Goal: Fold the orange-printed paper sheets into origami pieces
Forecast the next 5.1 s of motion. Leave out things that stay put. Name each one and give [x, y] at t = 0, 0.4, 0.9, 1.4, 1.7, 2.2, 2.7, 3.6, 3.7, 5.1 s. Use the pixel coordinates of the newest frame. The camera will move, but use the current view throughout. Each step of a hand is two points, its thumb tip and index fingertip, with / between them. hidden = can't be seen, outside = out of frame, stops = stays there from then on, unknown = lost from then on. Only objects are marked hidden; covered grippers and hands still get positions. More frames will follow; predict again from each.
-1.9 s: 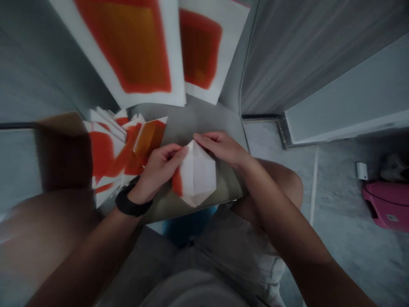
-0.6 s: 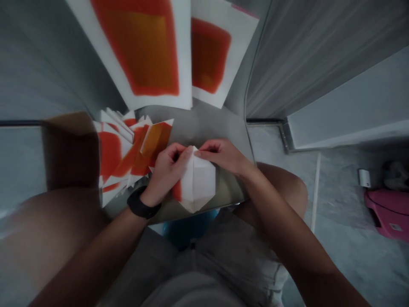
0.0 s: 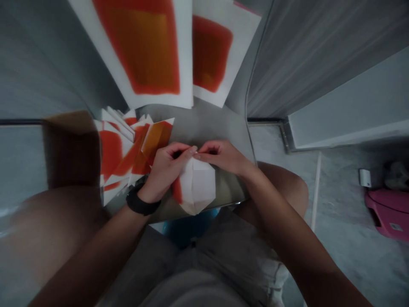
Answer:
orange and white paper sheet folded into an ingot: [195, 182] [197, 181] [203, 178] [198, 182] [189, 189] [192, 185] [188, 196] [189, 191] stops
left hand: [196, 149]/[195, 152] [194, 145]/[192, 150] [194, 148]/[192, 152] [171, 171]/[170, 173] [164, 190]/[157, 185] [167, 197]/[176, 187] [169, 217]/[173, 201] [164, 199]/[167, 192] [164, 196]/[168, 186] [175, 208]/[189, 191]
right hand: [192, 156]/[199, 159] [193, 152]/[202, 161] [199, 148]/[202, 153] [241, 190]/[236, 180] [219, 193]/[214, 180] [214, 193]/[209, 179] [208, 215]/[204, 195] [214, 192]/[213, 189] [213, 188]/[214, 188] [198, 203]/[192, 185]

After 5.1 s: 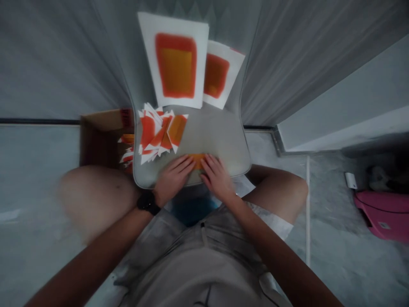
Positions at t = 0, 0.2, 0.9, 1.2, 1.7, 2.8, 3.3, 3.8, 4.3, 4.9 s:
orange and white paper sheet folded into an ingot: [197, 161] [198, 162] [198, 165] [201, 184] [208, 188] [187, 180] [189, 182] [194, 178] [197, 168] [191, 161]
left hand: [187, 174]/[198, 163] [192, 180]/[196, 161] [193, 175]/[195, 167] [190, 186]/[193, 185] [210, 190]/[196, 196] [198, 154]/[206, 157] [199, 154]/[206, 158] [200, 158]/[206, 164] [196, 157]/[200, 165] [192, 152]/[196, 158]
right hand: [205, 174]/[200, 159] [201, 178]/[202, 158] [206, 171]/[204, 167] [214, 184]/[213, 181] [218, 176]/[215, 169] [196, 172]/[195, 179] [195, 170]/[198, 178] [201, 164]/[199, 172] [201, 164]/[202, 173] [192, 174]/[193, 174]

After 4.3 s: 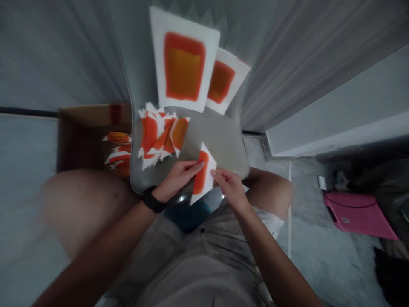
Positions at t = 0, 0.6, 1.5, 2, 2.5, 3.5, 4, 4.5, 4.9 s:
orange and white paper sheet folded into an ingot: [203, 174] [198, 167] [195, 162] [200, 174] [196, 184] [193, 186] [204, 176] [211, 166] [213, 157]
left hand: [204, 163]/[205, 170] [200, 158]/[201, 163] [195, 154]/[195, 154] [205, 161]/[204, 161] [200, 155]/[203, 158] [199, 155]/[201, 158] [207, 167]/[207, 168] [211, 171]/[209, 171] [209, 170]/[207, 174]
right hand: [209, 170]/[208, 178] [200, 180]/[198, 179] [193, 183]/[191, 183] [212, 163]/[209, 164] [206, 171]/[203, 174] [203, 171]/[200, 175] [217, 164]/[214, 166] [219, 163]/[219, 174] [212, 168]/[212, 177]

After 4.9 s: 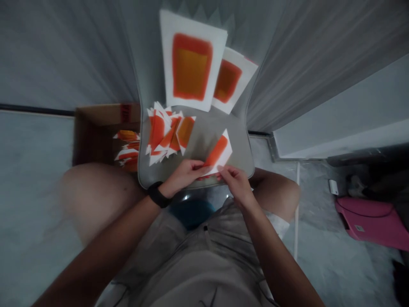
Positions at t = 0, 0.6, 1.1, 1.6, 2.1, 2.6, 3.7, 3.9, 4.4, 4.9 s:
orange and white paper sheet folded into an ingot: [217, 155] [222, 159] [216, 182] [216, 143] [225, 139] [238, 144] [196, 139] [187, 138] [181, 136] [176, 133]
small stack of folded gold-faced paper pieces: [186, 133] [186, 133] [186, 133] [186, 133] [194, 132] [215, 140] [209, 143] stops
thick bundle of folded red and white paper pieces: [160, 132] [160, 132] [160, 132] [160, 132] [160, 132] [160, 132] [166, 138] [165, 138] [156, 133] [147, 128]
left hand: [213, 167]/[211, 172] [210, 168]/[213, 164] [195, 151]/[199, 145] [181, 136]/[166, 129] [194, 136]/[186, 133] [213, 145]/[209, 135] [167, 135]/[158, 136] [165, 135]/[159, 132] [153, 127]/[153, 124] [143, 119]/[143, 119]
right hand: [217, 166]/[216, 175] [222, 166]/[218, 169] [223, 170]/[227, 159] [220, 136]/[221, 129] [231, 132]/[230, 127] [243, 136]/[242, 134] [199, 130]/[202, 130] [191, 130]/[191, 129] [174, 125]/[170, 123] [171, 128]/[181, 129]

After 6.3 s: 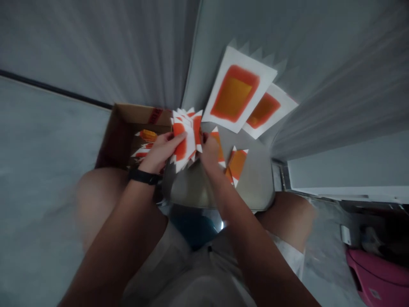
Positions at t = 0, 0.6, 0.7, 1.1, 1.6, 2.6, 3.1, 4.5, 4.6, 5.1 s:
orange and white paper sheet folded into an ingot: [217, 147] [217, 147] [217, 147] [217, 147] [217, 147] [215, 140] [211, 144] [229, 162] [231, 163] [233, 167]
small stack of folded gold-faced paper pieces: [237, 165] [237, 165] [237, 165] [237, 165] [237, 165] [237, 165] [237, 165] [231, 174] [233, 175] [234, 178]
thick bundle of folded red and white paper pieces: [186, 139] [191, 146] [189, 147] [190, 146] [189, 147] [262, 181] [271, 183] [268, 182] [270, 181] [295, 191]
left hand: [188, 132]/[186, 135] [185, 136]/[189, 145] [185, 136]/[187, 141] [186, 138]/[186, 136] [179, 135]/[181, 135] [238, 156]/[231, 144] [223, 151]/[208, 140] [237, 167]/[227, 158] [240, 169]/[230, 163] [242, 170]/[234, 165]
right hand: [201, 135]/[198, 135] [188, 139]/[195, 137] [188, 139]/[192, 137] [187, 138]/[198, 132] [184, 138]/[192, 131] [267, 174]/[260, 170] [277, 176]/[271, 172] [273, 176]/[268, 172] [274, 176]/[269, 172] [301, 183]/[289, 170]

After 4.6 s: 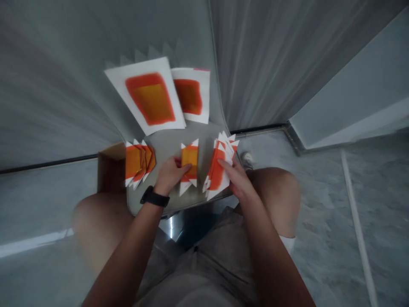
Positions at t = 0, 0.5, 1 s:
orange and white paper sheet folded into an ingot: [189, 161] [187, 165] [181, 169]
thick bundle of folded red and white paper pieces: [220, 165] [236, 167] [194, 177]
left hand: [191, 165]/[183, 162] [187, 167]/[184, 164] [180, 181]/[186, 174]
right hand: [216, 159]/[218, 156] [236, 157]/[225, 147] [189, 175]/[195, 163]

